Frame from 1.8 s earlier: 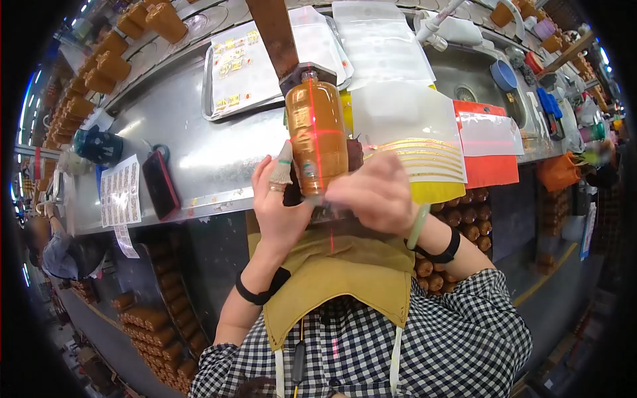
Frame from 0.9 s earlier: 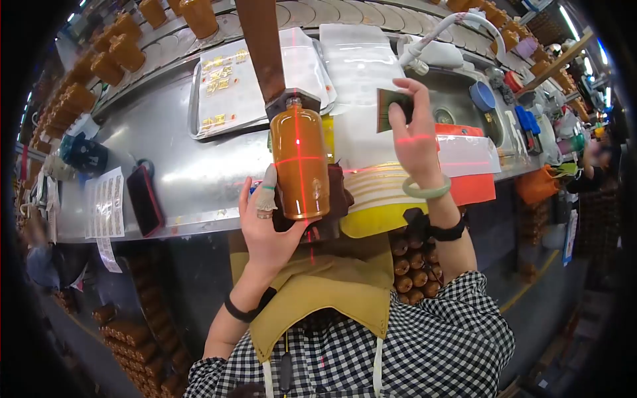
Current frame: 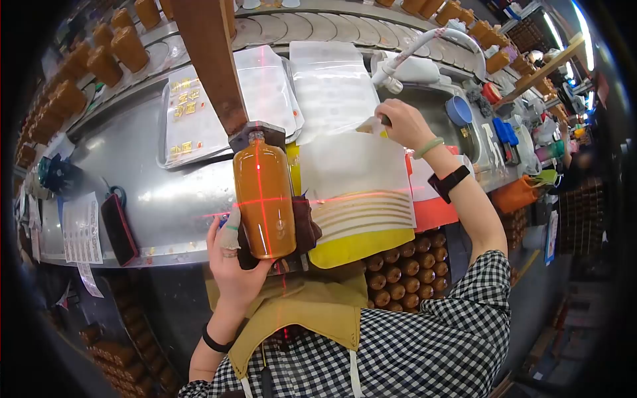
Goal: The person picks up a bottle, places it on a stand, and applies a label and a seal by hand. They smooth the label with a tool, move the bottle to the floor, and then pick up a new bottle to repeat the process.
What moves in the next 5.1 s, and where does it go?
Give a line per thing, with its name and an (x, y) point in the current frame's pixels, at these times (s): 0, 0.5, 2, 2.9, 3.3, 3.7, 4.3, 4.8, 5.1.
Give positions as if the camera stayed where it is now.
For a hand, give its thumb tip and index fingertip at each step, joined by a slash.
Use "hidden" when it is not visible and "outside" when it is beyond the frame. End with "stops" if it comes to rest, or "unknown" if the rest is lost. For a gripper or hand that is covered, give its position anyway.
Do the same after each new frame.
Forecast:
dark flat scraper: (384, 120) (349, 51) hidden hidden hidden (381, 121) (276, 183) (302, 171) (301, 172)
white cover sheet: (331, 88) (327, 66) (436, 234) (436, 234) (436, 234) (436, 234) hidden hidden hidden
small square gold seal decal: hidden hidden hidden hidden hidden hidden (256, 188) (267, 179) (266, 182)
left hand: (272, 251)/(238, 213) (270, 253)/(238, 215) (273, 249)/(243, 213) (262, 249)/(235, 213) (270, 250)/(239, 214) (268, 252)/(221, 206) (258, 214)/(232, 174) (266, 208)/(249, 182) (265, 208)/(248, 184)
right hand: (385, 119)/(382, 118) (356, 52)/(355, 49) (490, 179)/(491, 179) (462, 153)/(464, 153) (415, 122)/(417, 118) (374, 116)/(372, 115) (266, 182)/(253, 168) (266, 175)/(284, 165) (265, 175)/(284, 165)

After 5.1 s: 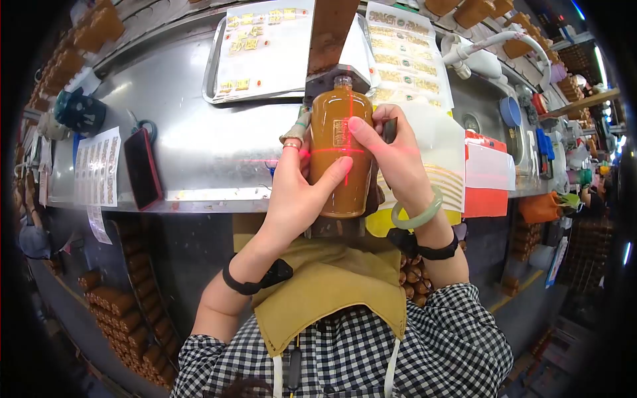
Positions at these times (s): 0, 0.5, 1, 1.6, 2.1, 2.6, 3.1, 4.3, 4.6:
dark flat scraper: (389, 129) (394, 138) (394, 136) (395, 154) (365, 191) (364, 191) (417, 152) (405, 144) (398, 161)
left hand: (349, 159)/(326, 130) (288, 127)/(303, 118) (348, 158)/(321, 123) (340, 150)/(319, 115) (342, 153)/(319, 117) (343, 153)/(322, 118) (278, 121)/(288, 110) (294, 94)/(339, 117) (217, 116)/(309, 125)
right hand: (351, 123)/(368, 118) (365, 121)/(368, 123) (356, 129)/(370, 124) (409, 134)/(400, 119) (363, 185)/(366, 169) (363, 186)/(368, 171) (430, 135)/(423, 124) (394, 134)/(375, 138) (394, 119)/(379, 139)

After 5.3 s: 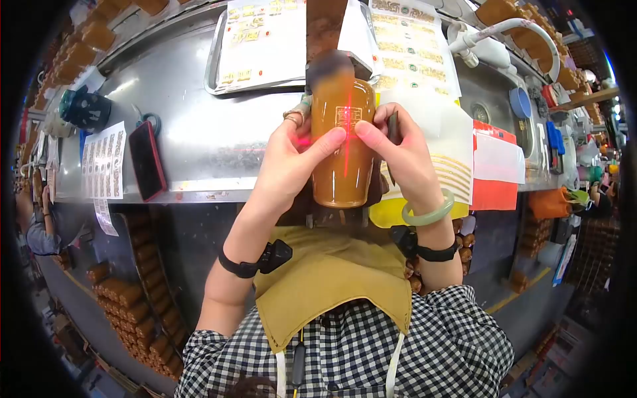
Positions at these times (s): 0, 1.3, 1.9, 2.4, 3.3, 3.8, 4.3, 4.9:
amber ceramic bottle: (342, 139) (343, 139) (345, 138) (340, 146) (342, 140) (345, 144) (434, 240) (429, 342)
dark flat scraper: (392, 126) (392, 126) (396, 122) (315, 130) (361, 65) (390, 28) (466, 250) hidden
left hand: (342, 132)/(327, 108) (338, 130)/(327, 103) (340, 122)/(328, 102) (268, 94)/(318, 97) (250, 118)/(300, 104) (351, 132)/(340, 118) (392, 257)/(412, 177) (442, 239)/(468, 235)
right hand: (359, 127)/(371, 127) (357, 126)/(370, 123) (375, 117)/(377, 108) (338, 137)/(326, 124) (361, 70)/(358, 57) (405, 30)/(409, 4) (459, 259)/(457, 247) (430, 351)/(429, 352)

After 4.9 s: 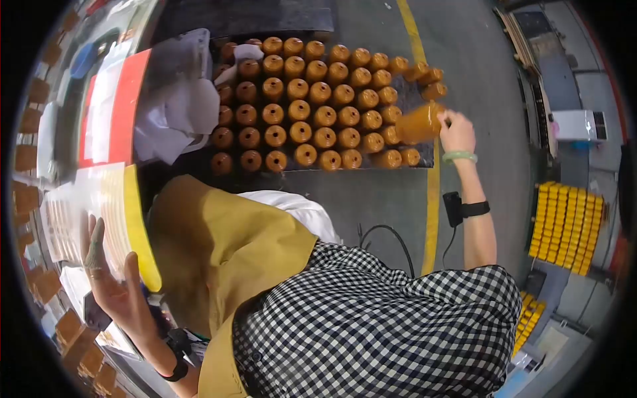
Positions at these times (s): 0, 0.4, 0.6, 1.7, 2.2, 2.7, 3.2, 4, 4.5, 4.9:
amber ceramic bottle: (419, 123) (378, 182) (370, 174) (370, 174) (370, 174) (370, 174) (370, 174) (370, 174) (370, 174) hidden
left hand: (123, 255)/(98, 221) (112, 242)/(94, 202) (112, 246)/(95, 201) (90, 300)/(68, 271) (100, 336)/(80, 320) (106, 316)/(89, 295) (114, 313)/(94, 294) (120, 307)/(100, 285) (119, 328)/(92, 306) (123, 374)/(101, 359)
right hand: (440, 116)/(443, 116) (386, 183)/(387, 184) (373, 177)/(373, 179) (367, 106)/(373, 96) (369, 99)/(374, 96) (373, 131)/(380, 127) (372, 149)/(385, 141) (370, 175)/(374, 173) (312, 113)/(314, 98) (230, 69)/(219, 58)

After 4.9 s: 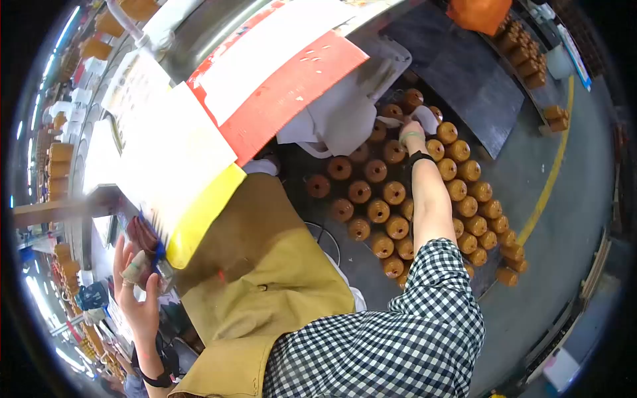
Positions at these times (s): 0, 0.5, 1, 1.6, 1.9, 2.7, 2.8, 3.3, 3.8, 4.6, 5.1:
dark flat scraper: hidden hidden hidden (71, 187) (91, 165) (122, 178) (124, 181) (138, 209) hidden hidden hidden
white cover sheet: (420, 117) (412, 66) (317, 152) hidden hidden hidden hidden hidden hidden hidden hidden
amber ceramic bottle: hidden hidden hidden hidden hidden (76, 222) (76, 219) (65, 237) (96, 303) (122, 253) (120, 247)
left hand: (148, 276)/(139, 254) (142, 261)/(135, 239) (129, 292)/(115, 277) (94, 281)/(81, 275) (73, 254)/(63, 259) (65, 217)/(59, 227) (66, 213)/(61, 220) (55, 238)/(52, 239) (73, 293)/(79, 270) (114, 251)/(119, 231) (112, 244)/(118, 229)
right hand: (404, 129)/(403, 110) (386, 76)/(386, 74) (402, 81)/(406, 70) (78, 191)/(67, 189) (93, 172)/(88, 162) (121, 179)/(123, 168) (123, 181)/(125, 170) (133, 214)/(132, 201) (128, 323)/(83, 291) (150, 286)/(106, 237) (146, 281)/(105, 233)

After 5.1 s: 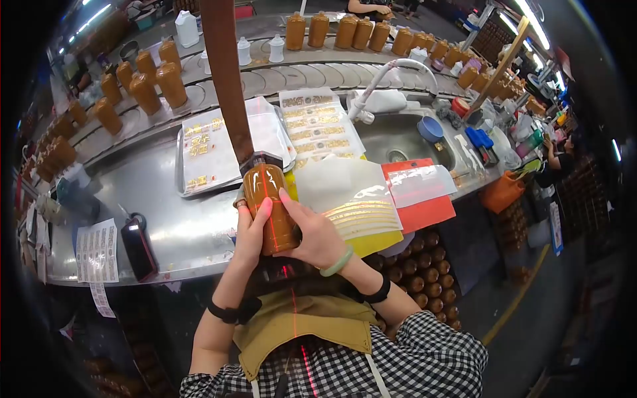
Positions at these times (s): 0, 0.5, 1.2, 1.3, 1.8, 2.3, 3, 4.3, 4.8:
dark flat scraper: hidden hidden (333, 231) (365, 211) hidden hidden hidden (317, 242) (316, 244)
thin gold strip decal: hidden (355, 200) (355, 200) (355, 200) (355, 200) (328, 209) (321, 210) (264, 246) (267, 246)
left hand: (264, 199)/(258, 190) (258, 207)/(253, 189) (278, 249)/(249, 210) (277, 249)/(250, 211) (278, 250)/(249, 211) (283, 249)/(251, 216) (280, 248)/(253, 214) (268, 249)/(248, 218) (271, 250)/(248, 220)
right hand: (276, 253)/(284, 189) (273, 253)/(289, 191) (317, 244)/(311, 216) (349, 211)/(352, 204) (317, 214)/(324, 208) (316, 212)/(318, 208) (342, 196)/(346, 194) (294, 245)/(300, 243) (294, 248)/(299, 244)

